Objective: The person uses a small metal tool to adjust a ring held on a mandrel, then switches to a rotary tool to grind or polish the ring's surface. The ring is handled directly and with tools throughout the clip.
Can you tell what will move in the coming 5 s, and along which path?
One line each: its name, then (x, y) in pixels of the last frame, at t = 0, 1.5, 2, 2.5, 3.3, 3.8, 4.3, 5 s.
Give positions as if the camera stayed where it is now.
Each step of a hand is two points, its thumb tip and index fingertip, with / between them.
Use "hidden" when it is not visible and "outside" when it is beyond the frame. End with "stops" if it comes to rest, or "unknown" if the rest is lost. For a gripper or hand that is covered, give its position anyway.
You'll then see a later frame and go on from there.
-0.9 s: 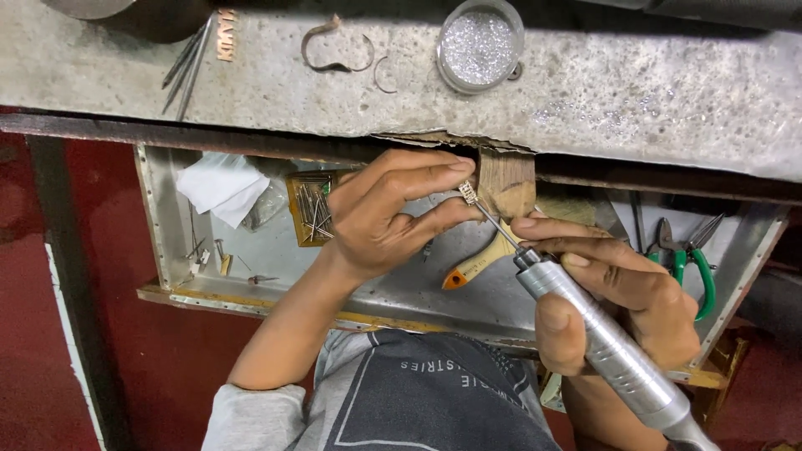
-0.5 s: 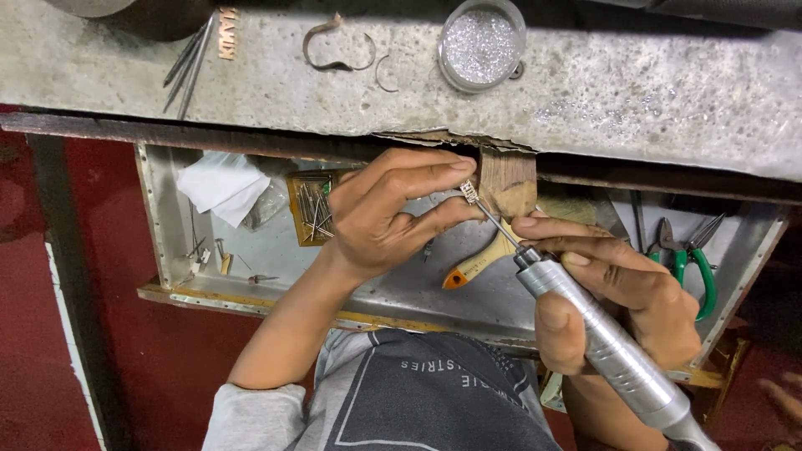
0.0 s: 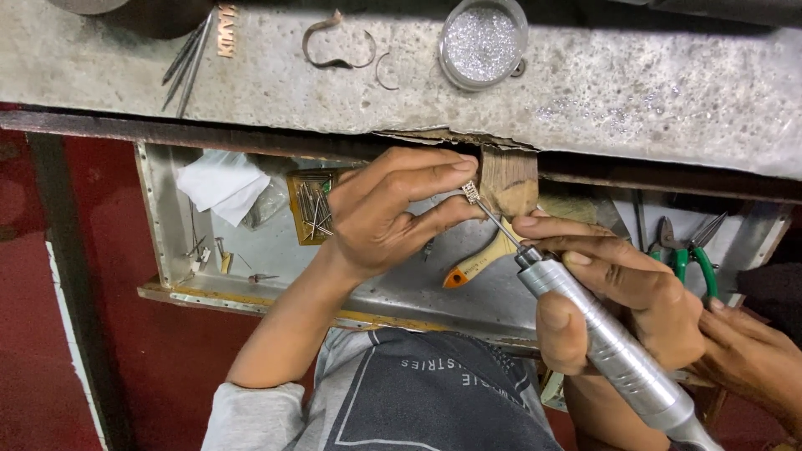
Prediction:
gold ring with lettering: (470, 192) (464, 187) (462, 190) (487, 292) (548, 382) (541, 379) (540, 368) (500, 323)
silver rotary tool handpiece: (597, 336) (600, 331) (595, 332) (658, 344) outside outside outside outside
left hand: (486, 210)/(462, 170) (482, 213)/(451, 166) (480, 211)/(450, 168) (504, 305)/(475, 276) (551, 397)/(539, 370) (544, 388)/(532, 367) (532, 382)/(527, 353) (500, 331)/(493, 320)
right hand: (555, 299)/(596, 259) (561, 298)/(563, 264) (550, 291)/(549, 269) (620, 318)/(579, 275) (580, 375)/(733, 446) (570, 373)/(718, 443) (566, 367)/(706, 425) outside

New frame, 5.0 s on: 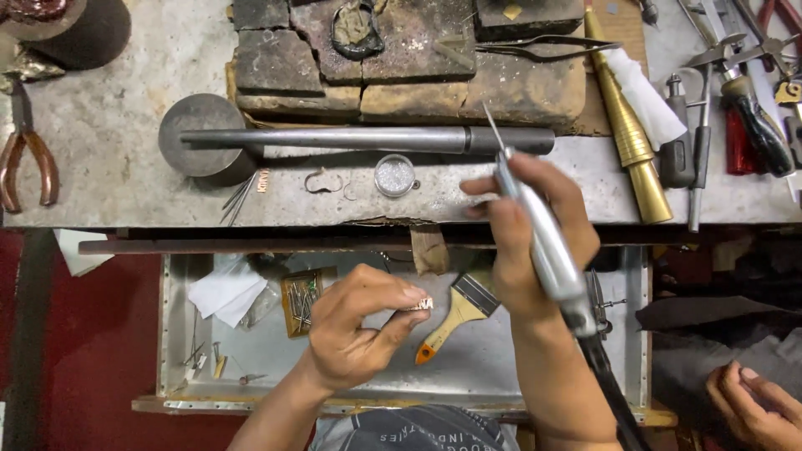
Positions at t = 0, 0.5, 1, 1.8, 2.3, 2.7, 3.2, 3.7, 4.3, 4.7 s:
gold ring with lettering: (420, 304) (412, 307) (417, 310) (418, 309) (428, 310) (431, 310) (429, 313) (427, 313) (359, 294) (370, 305)
silver rotary tool handpiece: (543, 238) (506, 334) (496, 325) (494, 326) (494, 329) (497, 330) (496, 331) (491, 330) (530, 321) (538, 301)
left hand: (423, 314)/(413, 299) (425, 315)/(394, 289) (425, 317)/(405, 295) (422, 318)/(406, 291) (424, 319)/(412, 286) (425, 319)/(415, 285) (422, 320)/(413, 292) (423, 320)/(411, 290) (368, 306)/(358, 293) (377, 307)/(363, 295)
right hand: (504, 211)/(514, 171) (457, 325)/(489, 302) (448, 321)/(483, 299) (450, 321)/(484, 296) (447, 327)/(485, 301) (449, 326)/(488, 302) (448, 327)/(485, 304) (448, 329)/(482, 303) (532, 319)/(518, 292) (524, 304)/(516, 303)

